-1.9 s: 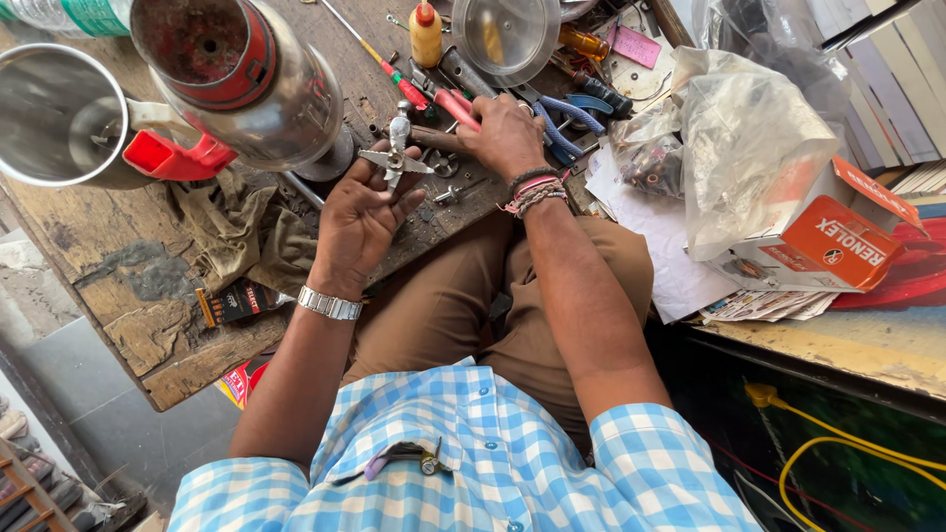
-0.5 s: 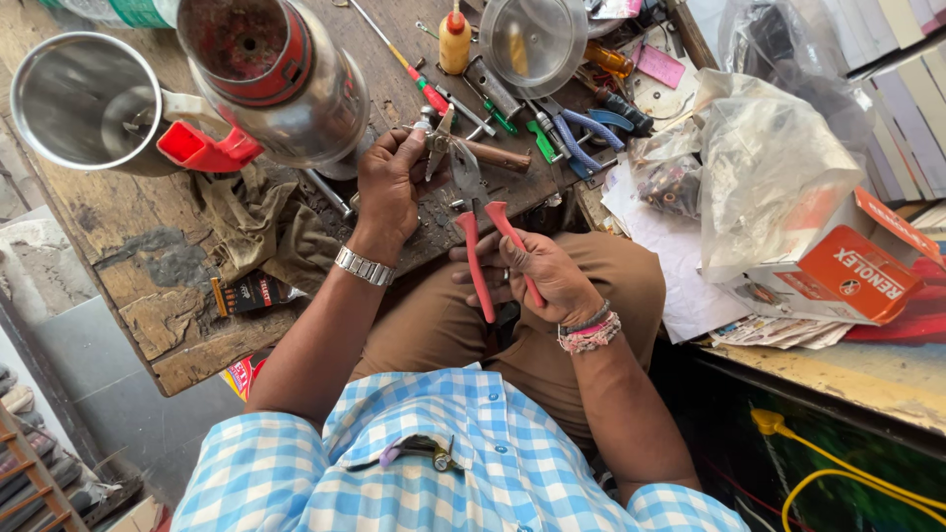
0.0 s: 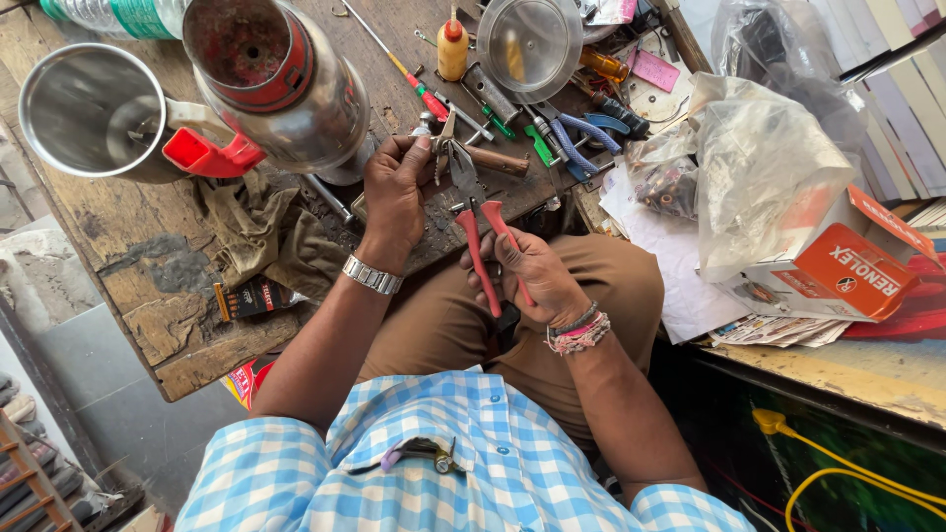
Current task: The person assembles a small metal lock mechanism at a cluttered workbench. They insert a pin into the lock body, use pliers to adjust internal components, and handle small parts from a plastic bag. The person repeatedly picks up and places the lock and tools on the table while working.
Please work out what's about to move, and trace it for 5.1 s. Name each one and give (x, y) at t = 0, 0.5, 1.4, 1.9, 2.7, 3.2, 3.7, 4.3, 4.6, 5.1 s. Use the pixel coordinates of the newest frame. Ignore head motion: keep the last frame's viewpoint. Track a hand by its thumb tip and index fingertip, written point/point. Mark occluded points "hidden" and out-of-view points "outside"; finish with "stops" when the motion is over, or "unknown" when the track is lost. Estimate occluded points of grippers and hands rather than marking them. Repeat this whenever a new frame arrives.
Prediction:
red-handled pliers: (476, 210) (471, 216) (470, 224) (489, 205) (468, 221) (474, 216) (470, 221) (539, 183) (637, 123) (605, 127)
left hand: (422, 138)/(426, 143) (420, 137)/(424, 142) (414, 142)/(422, 144) (401, 144)/(411, 144) (421, 146)/(431, 143) (427, 143)/(433, 140) (416, 149)/(416, 140) (435, 144)/(421, 141) (489, 219)/(474, 209) (463, 292)/(459, 283)
right hand: (505, 234)/(482, 250) (497, 246)/(475, 256) (495, 248)/(478, 263) (505, 237)/(478, 242) (505, 245)/(465, 259) (500, 239)/(486, 256) (502, 242)/(479, 263) (535, 202)/(517, 197) (604, 148)/(627, 140) (598, 178)/(611, 130)

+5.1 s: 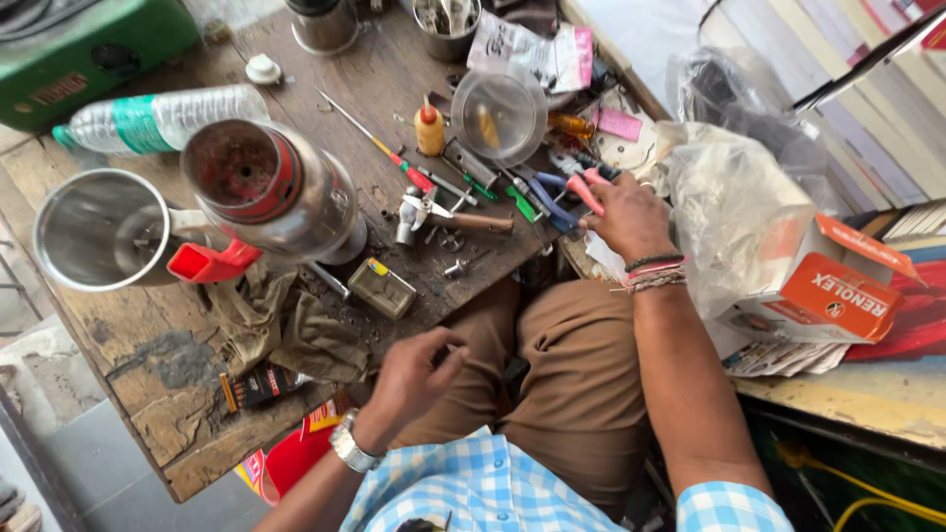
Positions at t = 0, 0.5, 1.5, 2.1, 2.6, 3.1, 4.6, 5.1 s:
red-handled pliers: (581, 180) (556, 162) stops
left hand: (464, 355)/(459, 346) (520, 394)/(518, 374) outside outside/(596, 518) outside unknown
right hand: (581, 227)/(588, 181) (536, 229)/(540, 211) (532, 220)/(537, 214) (535, 222)/(538, 215) (534, 228)/(538, 220) (535, 226)/(540, 222) (471, 228)/(470, 216) (444, 215)/(458, 197)

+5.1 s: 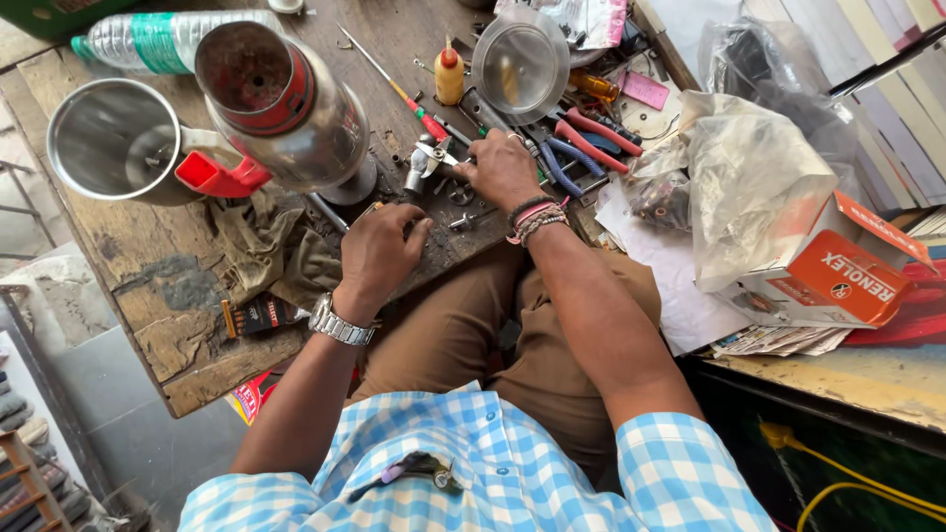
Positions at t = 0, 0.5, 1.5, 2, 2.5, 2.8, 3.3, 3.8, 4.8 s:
small metal blade assembly: (442, 155) (443, 136) (468, 151) (471, 155) (464, 153) (469, 155) (468, 157) (467, 164) hidden
left hand: (428, 223)/(419, 217) (418, 178)/(426, 172) (448, 163)/(451, 145) (437, 153)/(450, 149) (427, 146)/(436, 146) (429, 149)/(442, 148) (433, 154)/(442, 153) (437, 160)/(445, 160) (467, 181)/(484, 182)
right hand: (457, 171)/(473, 155) (462, 139)/(461, 128) (489, 159)/(487, 143) (489, 157)/(485, 133) (492, 160)/(483, 139) (488, 160)/(481, 142) (488, 166)/(478, 139) (484, 171)/(476, 143) (492, 163)/(489, 141)

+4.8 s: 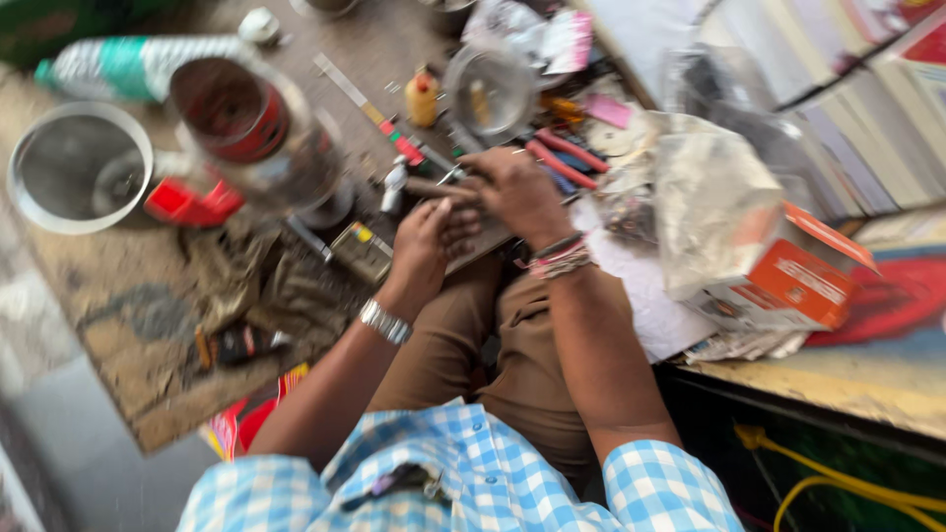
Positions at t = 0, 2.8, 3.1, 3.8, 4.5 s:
small pink and clear plastic parts bag: hidden hidden hidden (407, 272) (438, 184)
right hand: (466, 183)/(463, 162) outside outside (440, 269)/(413, 250) (459, 188)/(459, 178)

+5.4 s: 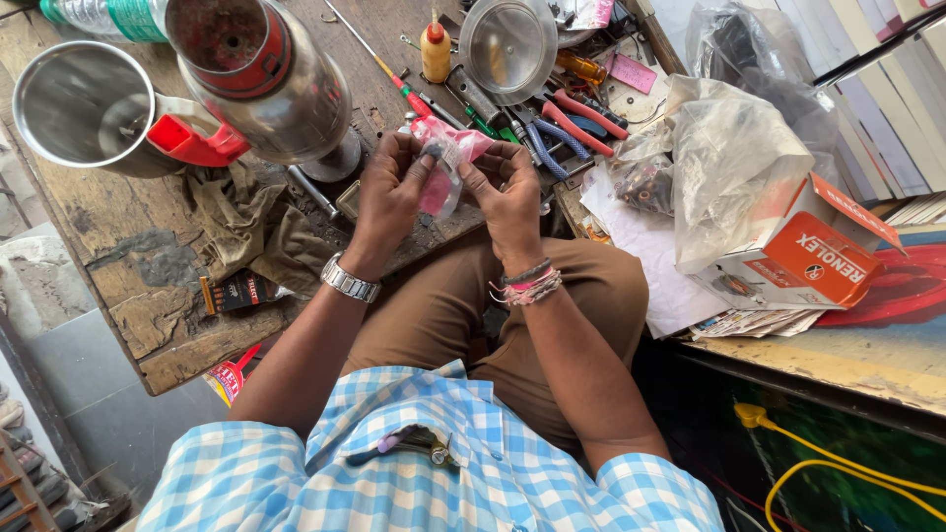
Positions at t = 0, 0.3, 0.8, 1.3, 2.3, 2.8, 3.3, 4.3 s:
left hand: (431, 157)/(424, 152) (434, 156)/(426, 150) (426, 152)/(421, 145) (433, 159)/(429, 149) (435, 147)/(430, 133) (433, 146)/(429, 131) (429, 146)/(423, 134) (439, 147)/(427, 144)
right hand: (466, 165)/(482, 148) (474, 165)/(494, 153) (485, 159)/(478, 159) (472, 163)/(469, 163) (481, 160)/(468, 157) (480, 159)/(467, 156) (470, 166)/(454, 157) (462, 180)/(458, 166)

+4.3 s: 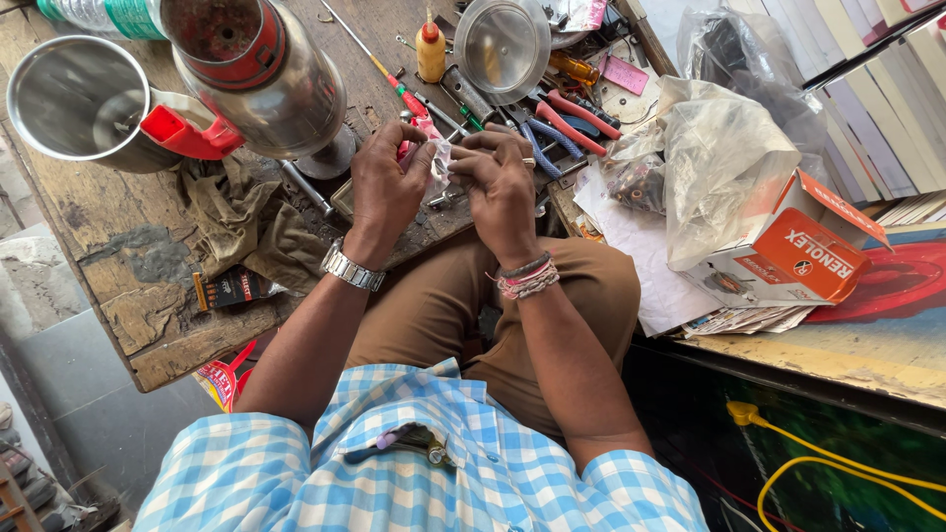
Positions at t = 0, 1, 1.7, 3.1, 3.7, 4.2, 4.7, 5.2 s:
small pink and clear plastic parts bag: (430, 152) (451, 223) (434, 238) (413, 284) (411, 247) (417, 186) (447, 175) (444, 145)
left hand: (433, 145)/(420, 142) (458, 215)/(454, 199) (439, 237)/(440, 222) (420, 280)/(424, 263) (413, 239)/(409, 222) (411, 177)/(402, 161) (414, 150)/(422, 129) (398, 138)/(399, 137)
right hand: (455, 178)/(451, 164) (535, 153)/(529, 138) (518, 158)/(516, 150) (522, 202)/(519, 211) (501, 220)/(539, 202) (459, 185)/(459, 162) (485, 156)/(479, 146) (477, 159)/(471, 162)

